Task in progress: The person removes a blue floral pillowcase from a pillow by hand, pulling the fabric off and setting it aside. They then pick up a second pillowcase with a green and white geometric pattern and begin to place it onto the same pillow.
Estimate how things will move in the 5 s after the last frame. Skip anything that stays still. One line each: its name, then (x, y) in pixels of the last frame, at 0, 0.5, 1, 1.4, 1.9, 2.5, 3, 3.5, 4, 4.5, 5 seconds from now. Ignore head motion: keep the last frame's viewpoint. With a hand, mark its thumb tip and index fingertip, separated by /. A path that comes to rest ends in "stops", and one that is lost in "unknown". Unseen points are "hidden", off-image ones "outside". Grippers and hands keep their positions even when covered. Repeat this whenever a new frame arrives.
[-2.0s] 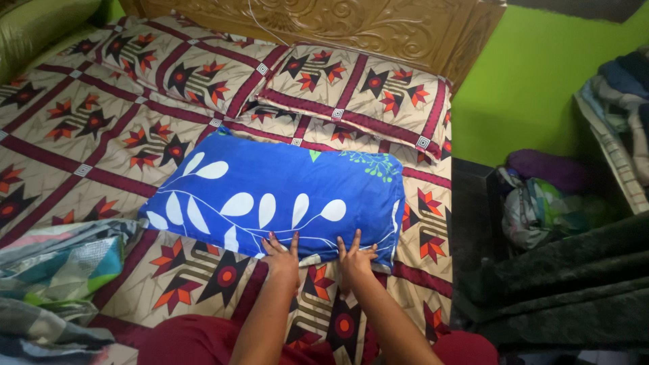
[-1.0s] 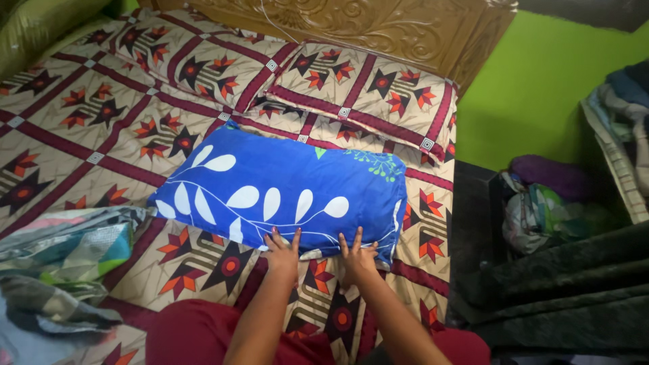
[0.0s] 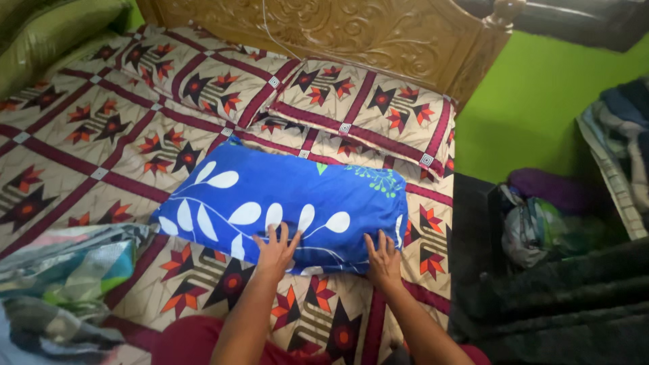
blue floral pillowcase: (289, 210) (290, 204) (279, 197) (280, 200) (311, 208) (306, 215) (292, 216) (283, 223) stops
left hand: (283, 259)/(298, 231) (279, 234)/(284, 228) (263, 238)/(252, 198) (226, 206)/(232, 181) (288, 173)/(301, 160) (280, 177)/(293, 166) (383, 238)/(401, 212) (373, 229)/(383, 196) (371, 226)/(379, 192) (371, 233)/(379, 200) (369, 241)/(374, 212)
right hand: (374, 263)/(367, 232) (358, 256)/(368, 230) (331, 216)/(321, 197) (348, 198)/(339, 176) (427, 198)/(424, 192) (430, 203)/(423, 203) (414, 201)/(414, 208) (393, 219)/(416, 194) (395, 208)/(405, 201) (414, 197)/(410, 200) (387, 223)/(385, 219)

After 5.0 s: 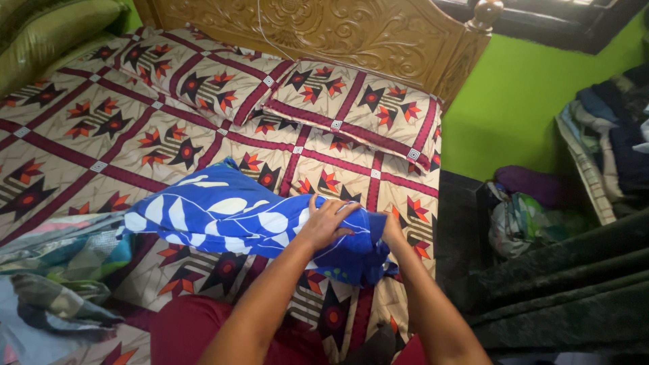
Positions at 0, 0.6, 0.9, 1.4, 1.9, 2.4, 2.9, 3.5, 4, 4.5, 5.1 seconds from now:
blue floral pillowcase: (269, 221) (268, 218) (267, 217) (279, 214) (283, 213) (278, 215) (276, 214) (289, 204) (300, 195) (296, 190) (314, 180)
left hand: (353, 234)/(357, 205) (351, 222)/(352, 192) (352, 222)/(354, 192) (328, 216)/(335, 188) (281, 210)/(292, 189) (280, 209)/(287, 187) (279, 206)/(286, 184) (288, 191)/(295, 172) (314, 170)/(323, 157) (322, 203)/(298, 176) (317, 218)/(302, 188)
right hand: (373, 218)/(371, 215) (367, 204)/(369, 200) (372, 198)/(375, 201) (395, 184)/(399, 187) (402, 200)/(403, 205) (378, 232)/(378, 229) (377, 239)/(370, 247) (369, 256)/(374, 251) (371, 256)/(377, 253) (372, 252)/(379, 249) (379, 257)/(378, 249)

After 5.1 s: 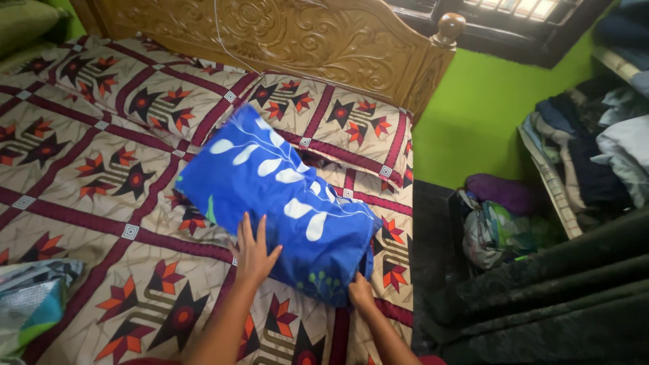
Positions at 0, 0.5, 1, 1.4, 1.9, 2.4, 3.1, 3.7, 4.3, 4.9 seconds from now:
blue floral pillowcase: (279, 203) (281, 201) (279, 198) (274, 196) (268, 200) (270, 199) (258, 195) (259, 193) (252, 194) (242, 199)
navy blue pillow: hidden (358, 265) (347, 261) (332, 260) (325, 281) (322, 282) (317, 270) (325, 272) (317, 273) (286, 297)
left hand: (281, 247)/(263, 216) (331, 308)/(314, 292) (311, 274)/(306, 274) (265, 251)/(262, 250) (287, 258)/(277, 244) (311, 258)/(318, 252) (279, 246)/(289, 223) (288, 269)/(291, 243) (285, 276)/(286, 236) (286, 235)/(287, 215)
right hand: (352, 280)/(351, 271) (343, 261)/(339, 260) (339, 250)/(334, 247) (344, 263)/(345, 259) (339, 267)/(350, 265) (319, 273)/(325, 255) (332, 235)/(344, 221) (337, 224)/(354, 222) (329, 232)/(338, 213) (268, 268)/(258, 259)

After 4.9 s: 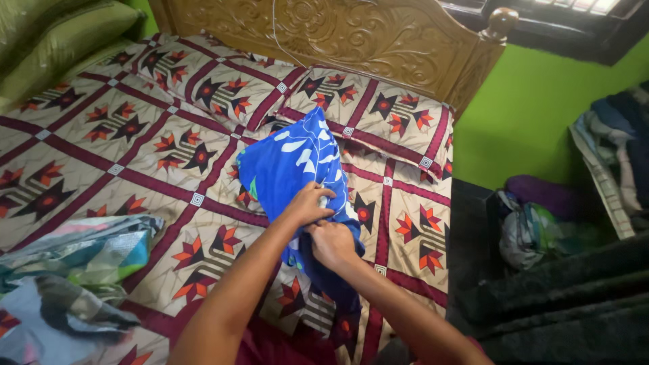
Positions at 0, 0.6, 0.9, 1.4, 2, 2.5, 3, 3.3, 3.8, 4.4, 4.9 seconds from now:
blue floral pillowcase: (296, 177) (292, 178) (293, 172) (293, 179) (307, 183) (311, 192) (311, 191) (310, 186) (314, 180) (308, 183) (306, 184)
navy blue pillow: (333, 266) (329, 265) (328, 256) (323, 255) (350, 264) (366, 260) (372, 256) (374, 255) (371, 249) (378, 252) (378, 256)
left hand: (332, 213)/(333, 195) (316, 188)/(323, 183) (311, 173)/(316, 168) (304, 174)/(309, 169) (323, 248)/(305, 234) (305, 280)/(297, 270) (307, 272)/(300, 266) (308, 252)/(302, 247) (296, 222)/(288, 220) (296, 233)/(288, 226) (301, 228)/(291, 228)
right hand: (317, 239)/(308, 231) (315, 250)/(311, 243) (321, 247)/(310, 228) (333, 283)/(316, 260) (348, 270)/(347, 248) (321, 291)/(321, 260) (321, 280)/(323, 249) (337, 257)/(333, 235) (392, 244)/(383, 224) (338, 250)/(331, 234) (329, 251)/(331, 224)

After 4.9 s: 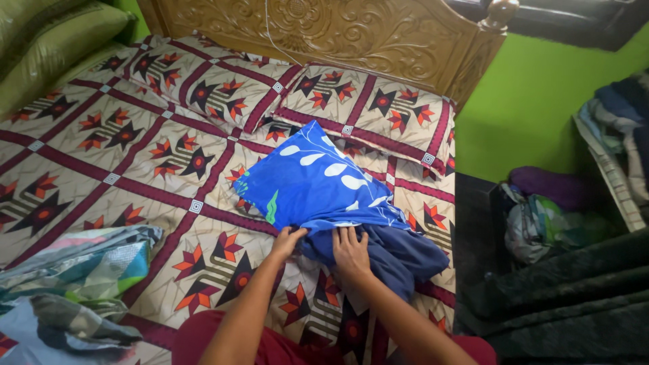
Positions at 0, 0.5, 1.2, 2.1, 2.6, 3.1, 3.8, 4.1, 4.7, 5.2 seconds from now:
blue floral pillowcase: (309, 185) (305, 182) (306, 202) (282, 223) (275, 221) (266, 227) (252, 233) stops
navy blue pillow: (385, 255) (389, 246) (397, 268) (393, 251) (394, 249) (395, 253) (392, 252) (393, 254) (395, 250) (390, 245)
left hand: (305, 230)/(296, 229) (277, 212)/(281, 217) (244, 163)/(241, 163) (226, 178)/(229, 187) (177, 178)/(190, 184) (213, 175)/(193, 176) (300, 215)/(298, 209) (299, 214)/(296, 212) (299, 215)/(294, 215) (285, 210)/(282, 210)
right hand: (335, 252)/(336, 225) (350, 228)/(342, 211) (394, 214)/(393, 187) (352, 221)/(358, 193) (357, 219)/(359, 195) (352, 225)/(356, 200) (348, 229)/(349, 203) (348, 229)/(346, 204) (336, 231)/(332, 205) (335, 229)/(333, 204)

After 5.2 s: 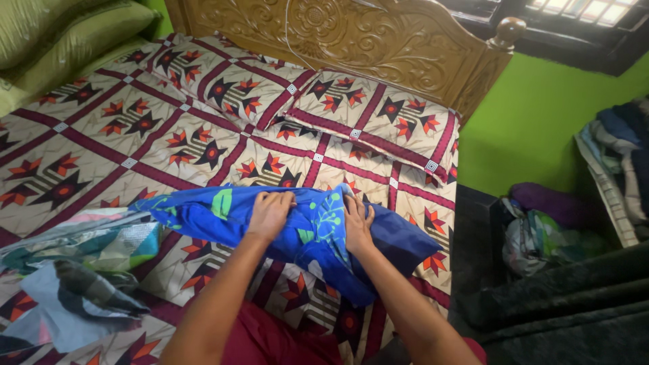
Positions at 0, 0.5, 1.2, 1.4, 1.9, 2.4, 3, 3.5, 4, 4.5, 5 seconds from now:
blue floral pillowcase: (259, 221) (264, 228) (256, 222) (255, 223) (256, 222) (254, 225) (259, 229) (262, 231) (264, 231) (264, 222) (272, 209)
navy blue pillow: (390, 243) (391, 244) (391, 245) (382, 251) (376, 250) (378, 251) (380, 250) (378, 254) (380, 258) (382, 254) (412, 238)
left hand: (294, 202)/(291, 202) (271, 203)/(266, 200) (332, 259)/(342, 250) (327, 260)/(340, 256) (299, 270)/(297, 268) (320, 247)/(328, 226) (274, 235)/(265, 196) (195, 229)/(182, 211) (189, 219)/(181, 205) (183, 206)/(174, 197) (160, 178)/(159, 170)
right hand: (339, 225)/(338, 202) (338, 222)/(335, 204) (342, 228)/(335, 200) (336, 232)/(339, 202) (331, 237)/(343, 204) (338, 243)/(347, 205) (337, 242)/(348, 203) (336, 243)/(345, 204) (335, 254)/(342, 217) (351, 226)/(349, 210) (370, 195)/(372, 180)

